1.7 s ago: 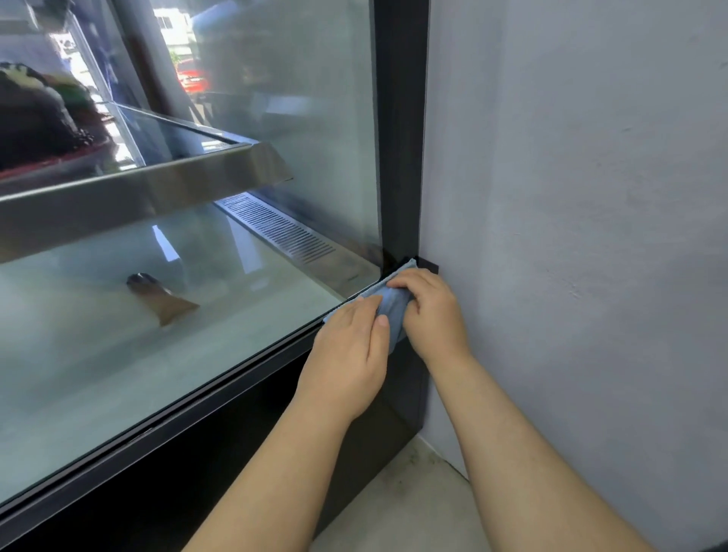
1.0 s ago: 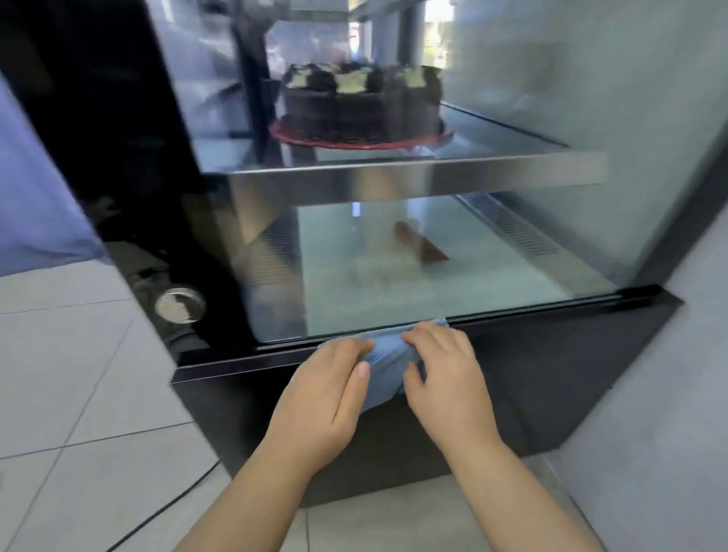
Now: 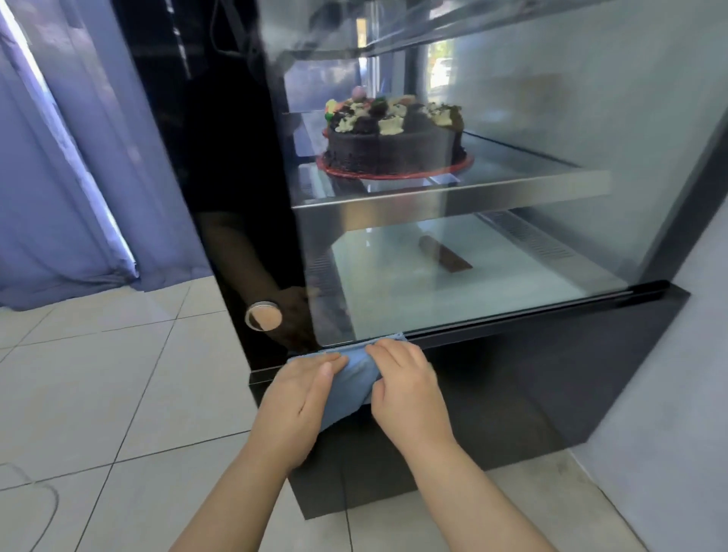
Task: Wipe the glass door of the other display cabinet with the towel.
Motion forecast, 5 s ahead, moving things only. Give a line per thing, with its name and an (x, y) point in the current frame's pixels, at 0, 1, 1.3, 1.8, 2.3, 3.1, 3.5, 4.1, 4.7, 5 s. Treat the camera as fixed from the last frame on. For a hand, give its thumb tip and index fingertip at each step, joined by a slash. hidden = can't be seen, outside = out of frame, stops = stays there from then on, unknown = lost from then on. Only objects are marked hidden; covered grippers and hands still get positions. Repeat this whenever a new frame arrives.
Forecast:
light blue towel: (351, 378) (656, 311) (623, 327) (533, 378) (474, 276) (425, 374) (435, 375) (472, 335) (456, 182) (422, 463)
left hand: (339, 359)/(363, 368) (664, 295)/(652, 316) (631, 307)/(631, 293) (502, 325)/(514, 322) (404, 291)/(395, 274) (347, 267)/(381, 268) (372, 305)/(400, 316) (72, 17)/(348, 157) (368, 115)/(376, 119) (371, 403)/(397, 422)
right hand: (395, 376)/(375, 350) (676, 316)/(657, 293) (642, 316)/(670, 307) (537, 332)/(545, 338) (495, 174)/(505, 169) (463, 283)/(437, 296) (480, 280)/(439, 310) outside/(606, 170) (580, 114)/(547, 54) (461, 390)/(433, 414)

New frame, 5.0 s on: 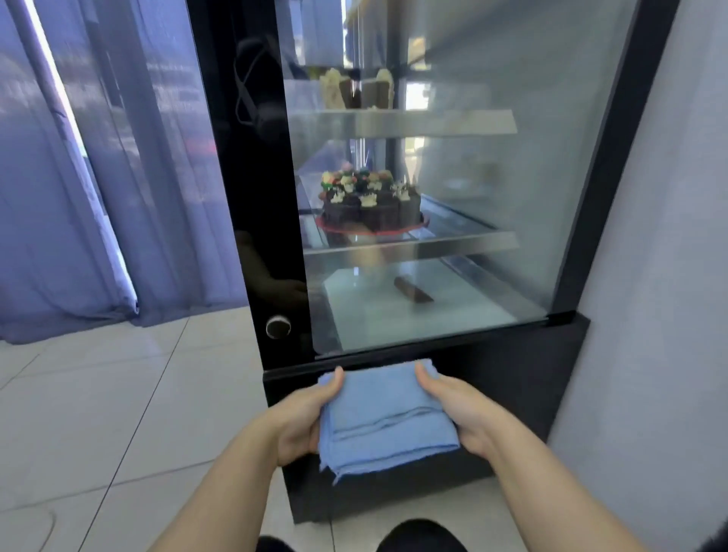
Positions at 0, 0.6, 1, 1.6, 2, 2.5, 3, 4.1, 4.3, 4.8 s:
light blue towel: (384, 417) (379, 364) (368, 316) (374, 236) (354, 78) (354, 38) outside (320, 36) (388, 1) (322, 147)
left hand: (352, 373)/(370, 394) (290, 318)/(359, 347) (343, 332)/(339, 303) (370, 196)/(372, 199) outside outside outside (254, 71)/(233, 6) (255, 69)/(234, 3) (278, 147)/(264, 97)
right hand: (410, 369)/(394, 389) (460, 293)/(409, 325) (403, 295)/(414, 258) (370, 178)/(383, 157) (374, 11)/outside (352, 96)/(335, 32) outside (322, 98)/(315, 40) (354, 43)/outside (334, 181)/(327, 139)

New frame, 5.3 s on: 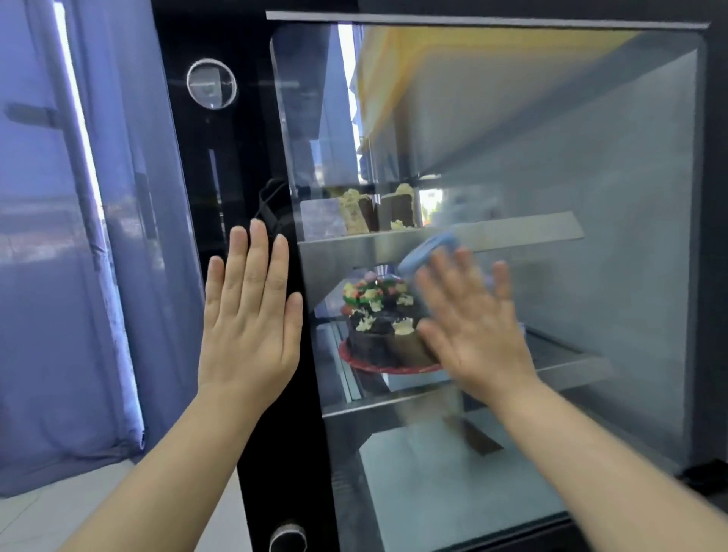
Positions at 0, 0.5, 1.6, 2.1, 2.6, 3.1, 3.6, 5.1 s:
light blue towel: (432, 259) (425, 313) (551, 389) (462, 423) (463, 330) (550, 131) outside (580, 174)
left hand: (290, 289)/(272, 229) (294, 394)/(278, 343) (373, 424)/(361, 373) (393, 421)/(381, 372) (380, 318)/(362, 265) (365, 180)/(352, 120) (349, 87)/(337, 36) (483, 227)/(478, 174)
right hand: (419, 313)/(418, 260) (371, 375)/(391, 322) (509, 418)/(553, 379) (436, 491)/(456, 433) (450, 391)/(452, 333) (501, 175)/(531, 129) (406, 38)/outside (581, 216)/(597, 172)

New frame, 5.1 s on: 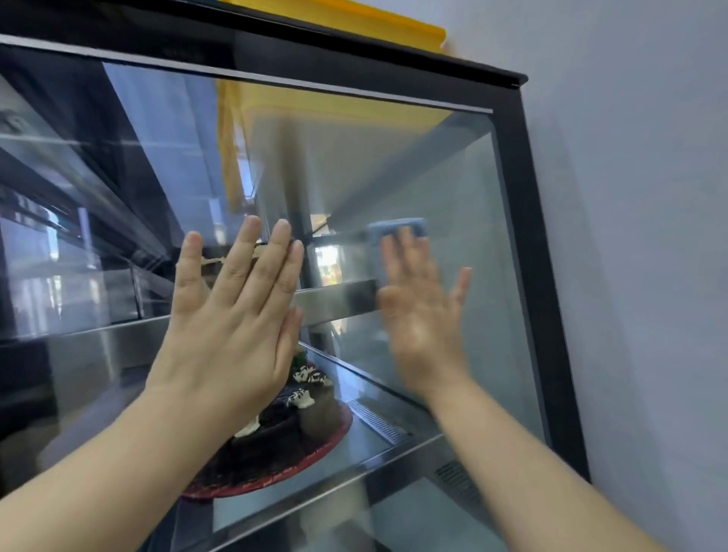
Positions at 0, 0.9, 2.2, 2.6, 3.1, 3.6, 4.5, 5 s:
light blue towel: (398, 237) (495, 411) (588, 468) (573, 319) (454, 141) (329, 71) (114, 229) (434, 525)
left hand: (295, 302)/(288, 240) (294, 479)/(287, 423) (425, 506)/(432, 446) (407, 345)/(407, 289) (373, 174)/(357, 123) (153, 138)/(134, 65) (63, 152)/(58, 191) (415, 459)/(422, 474)
right hand: (402, 281)/(418, 234) (465, 441)/(493, 405) (552, 447)/(580, 439) (529, 309)/(545, 289) (442, 164)/(456, 129) (259, 102)/(297, 52) (135, 188)/(151, 183) (434, 442)/(432, 448)

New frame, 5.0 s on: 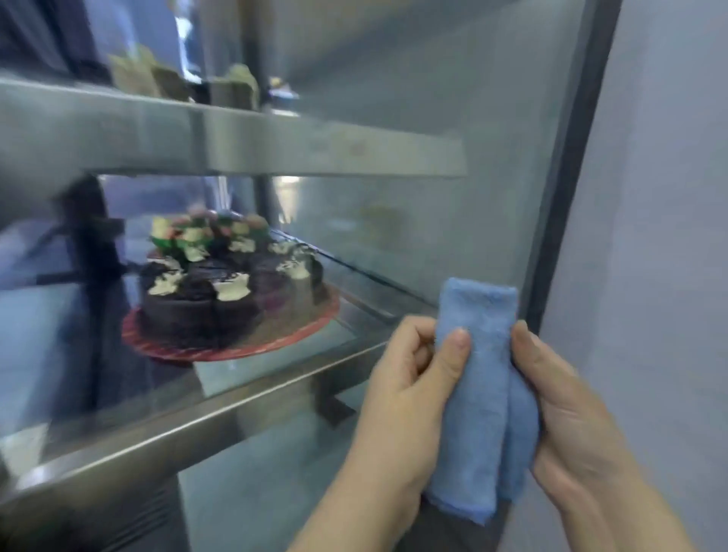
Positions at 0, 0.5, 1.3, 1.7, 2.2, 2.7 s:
light blue towel: (481, 398) (666, 270) hidden hidden hidden hidden
left hand: (475, 339)/(472, 353) (624, 207)/(637, 235) unknown
right hand: (503, 323)/(464, 330) (679, 205)/(621, 268) unknown

